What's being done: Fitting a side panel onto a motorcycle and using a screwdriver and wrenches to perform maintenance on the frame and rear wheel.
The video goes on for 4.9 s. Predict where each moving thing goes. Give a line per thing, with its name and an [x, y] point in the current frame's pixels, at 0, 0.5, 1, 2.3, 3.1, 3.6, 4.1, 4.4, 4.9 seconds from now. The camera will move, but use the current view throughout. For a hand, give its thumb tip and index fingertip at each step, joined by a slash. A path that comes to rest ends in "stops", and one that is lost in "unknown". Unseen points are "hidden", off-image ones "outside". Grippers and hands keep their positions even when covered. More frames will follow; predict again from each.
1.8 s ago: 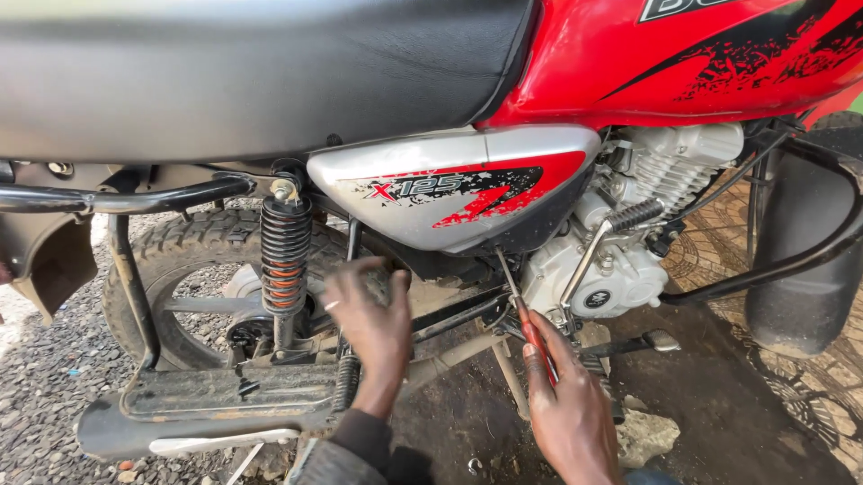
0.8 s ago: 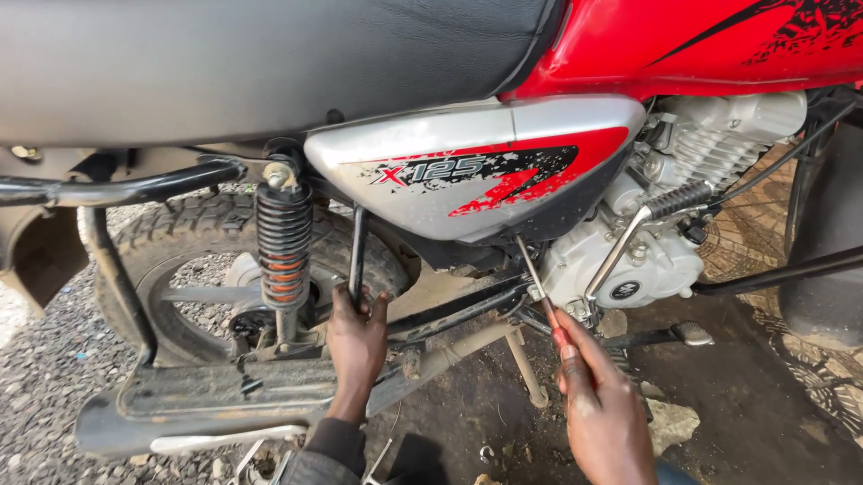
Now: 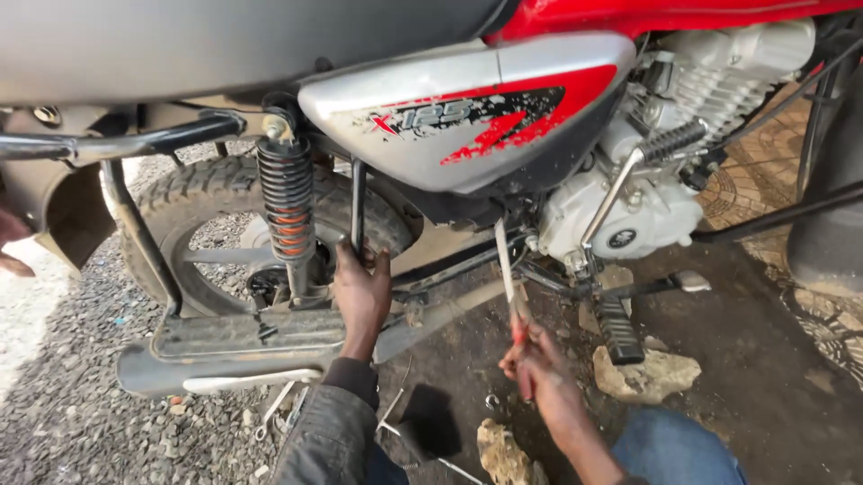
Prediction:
red-handled screwdriver: [514, 310] [495, 382] [478, 405] [488, 407] stops
black rubber sheet: [430, 419] [430, 419] [430, 419] [476, 340] [493, 342] [477, 335] [462, 385] stops
left hand: [382, 253]/[367, 250] [472, 382]/[476, 374] [429, 441]/[427, 431] [465, 318]/[473, 319] [482, 327]/[507, 344] [481, 336]/[489, 333] [472, 369]/[453, 366] [433, 350]/[432, 344] [371, 346]/[344, 318]
right hand: [517, 357]/[507, 339] [510, 411]/[507, 391] [507, 390]/[506, 384] [532, 352]/[485, 361] [488, 370]/[487, 335] [485, 366]/[495, 331] [471, 328]/[468, 319] [474, 352]/[466, 345] [447, 347]/[438, 348]

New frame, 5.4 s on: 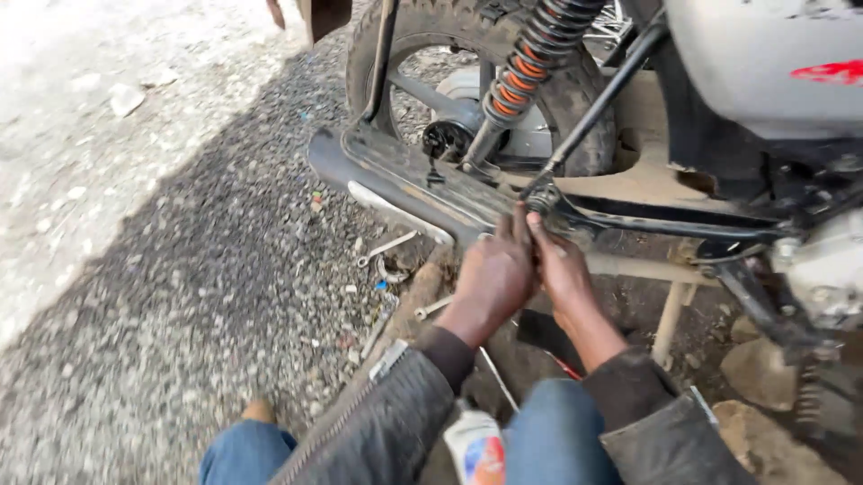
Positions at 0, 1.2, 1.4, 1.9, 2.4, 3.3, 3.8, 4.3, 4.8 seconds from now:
left hand: [524, 255]/[523, 200] [84, 288]/[107, 282] [61, 169]/[99, 169] [146, 75]/[181, 115] [136, 76]/[169, 100] [217, 133]/[207, 138] [272, 228]/[282, 237] [334, 271]/[346, 278] unknown
right hand: [528, 212]/[519, 243] [531, 273]/[570, 237] [505, 276]/[549, 235] [475, 265]/[471, 249] [420, 180]/[486, 173] [275, 221]/[294, 238] [380, 325]/[380, 322] [437, 355]/[444, 364] [432, 363]/[438, 366]

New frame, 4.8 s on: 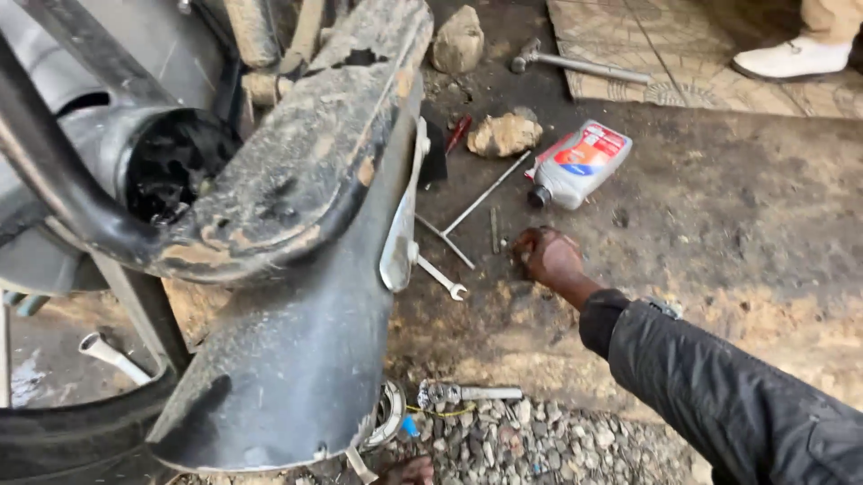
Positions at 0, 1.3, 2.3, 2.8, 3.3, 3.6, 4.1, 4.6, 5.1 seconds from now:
black brake lever arm: hidden [277, 231] [247, 247] [245, 240] [224, 252] [218, 254] [214, 258] [202, 266] [188, 274]
right hand: [524, 246]/[519, 246] [315, 279]/[317, 277] [277, 273]/[278, 265] [283, 269]/[282, 256] [276, 264]/[271, 258] [275, 262]/[276, 244] [281, 234]/[279, 219] [390, 218]/[365, 216] [527, 237]/[521, 238]

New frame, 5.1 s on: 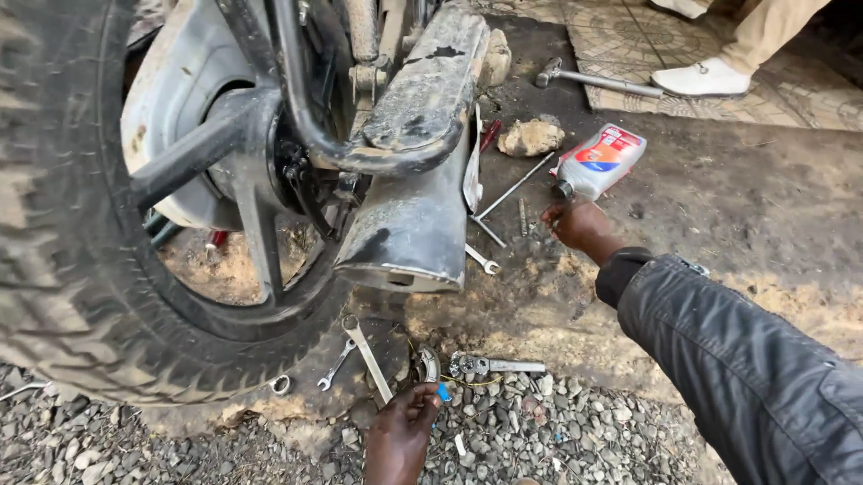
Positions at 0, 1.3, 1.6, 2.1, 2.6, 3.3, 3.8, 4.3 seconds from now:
thin coil spring: [523, 216] [353, 292] [331, 274] [377, 202] [392, 187] hidden hidden hidden
small metal adjuster nut: [533, 228] [533, 228] [533, 228] [533, 228] [533, 228] [533, 228] [533, 228] [481, 241]
thin metal brake rod: hidden hidden hidden [379, 197] [394, 184] hidden hidden hidden
left hand: [432, 399]/[433, 389] [403, 400]/[406, 385] [376, 412]/[385, 407] [383, 427]/[389, 405] [376, 425]/[384, 407] [391, 419]/[396, 401] [441, 423]/[443, 407] [432, 419]/[432, 405]
right hand: [553, 221]/[548, 223] [349, 270]/[344, 271] [333, 250]/[325, 243] [356, 212]/[351, 207] [418, 162]/[405, 169] [470, 139]/[447, 142] [559, 207]/[549, 203] [534, 242]/[530, 231]

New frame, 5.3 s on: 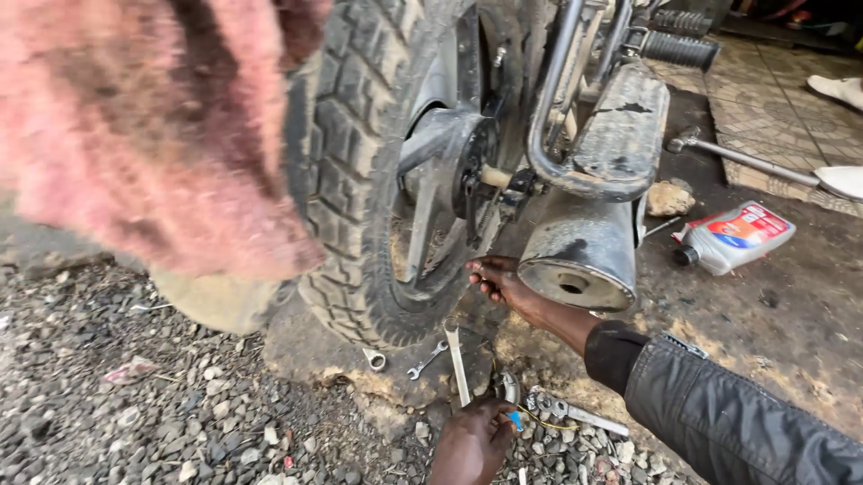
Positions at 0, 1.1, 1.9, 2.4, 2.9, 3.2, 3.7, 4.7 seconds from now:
left hand: [509, 422]/[512, 407] [463, 385]/[471, 374] [459, 273]/[458, 272] [452, 245]/[456, 240] [463, 254]/[464, 245] [468, 252]/[464, 242] [477, 251]/[449, 241] [477, 251]/[463, 252]
right hand: [475, 265]/[467, 268] [467, 275]/[458, 270] [482, 260]/[479, 254] [483, 257]/[477, 248] [479, 249]/[478, 238] [477, 254]/[479, 244] [493, 246]/[485, 237] [481, 228]/[487, 245]

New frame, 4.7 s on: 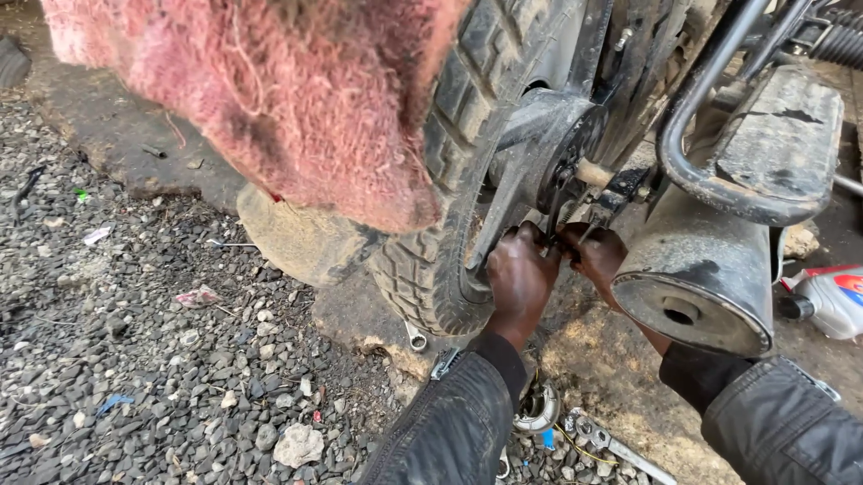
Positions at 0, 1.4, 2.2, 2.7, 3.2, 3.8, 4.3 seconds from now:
black brake lever arm: [553, 216] [569, 208] hidden hidden hidden hidden hidden
left hand: [557, 252]/[540, 249] [553, 251]/[552, 244] [594, 183]/[618, 161] [572, 191]/[617, 160] [565, 200]/[624, 157] [556, 205]/[613, 172] [556, 199]/[608, 170]
right hand: [564, 228]/[567, 248] [561, 241]/[549, 250] [563, 230]/[561, 238] [550, 254]/[549, 243] [547, 252]/[554, 250] [549, 259]/[544, 248] [554, 253]/[545, 252]

